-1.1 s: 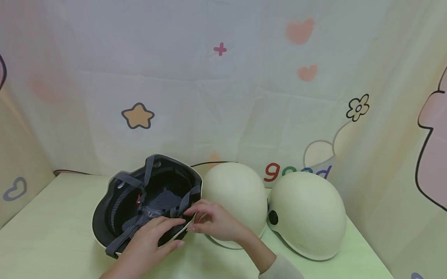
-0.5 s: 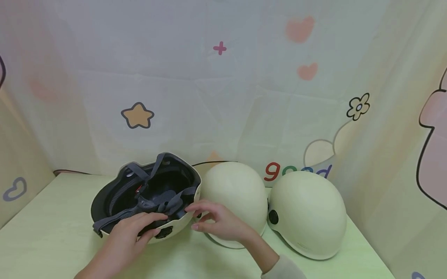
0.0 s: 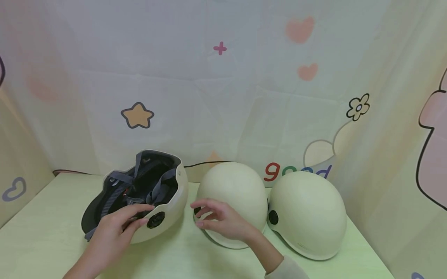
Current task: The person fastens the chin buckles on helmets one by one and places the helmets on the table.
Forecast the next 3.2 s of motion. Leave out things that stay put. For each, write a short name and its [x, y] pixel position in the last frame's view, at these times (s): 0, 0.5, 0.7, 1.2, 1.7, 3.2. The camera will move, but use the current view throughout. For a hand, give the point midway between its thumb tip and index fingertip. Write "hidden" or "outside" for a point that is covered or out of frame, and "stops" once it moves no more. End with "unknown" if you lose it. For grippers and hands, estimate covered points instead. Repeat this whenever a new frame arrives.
cream helmet: [137, 198] [158, 202] [160, 200] [161, 196] [143, 191] [151, 202]
left hand: [159, 211] [150, 198] [145, 195] [139, 188] [112, 182] [121, 198]
right hand: [199, 211] [205, 204] [207, 200] [205, 201] [199, 200] [195, 201]

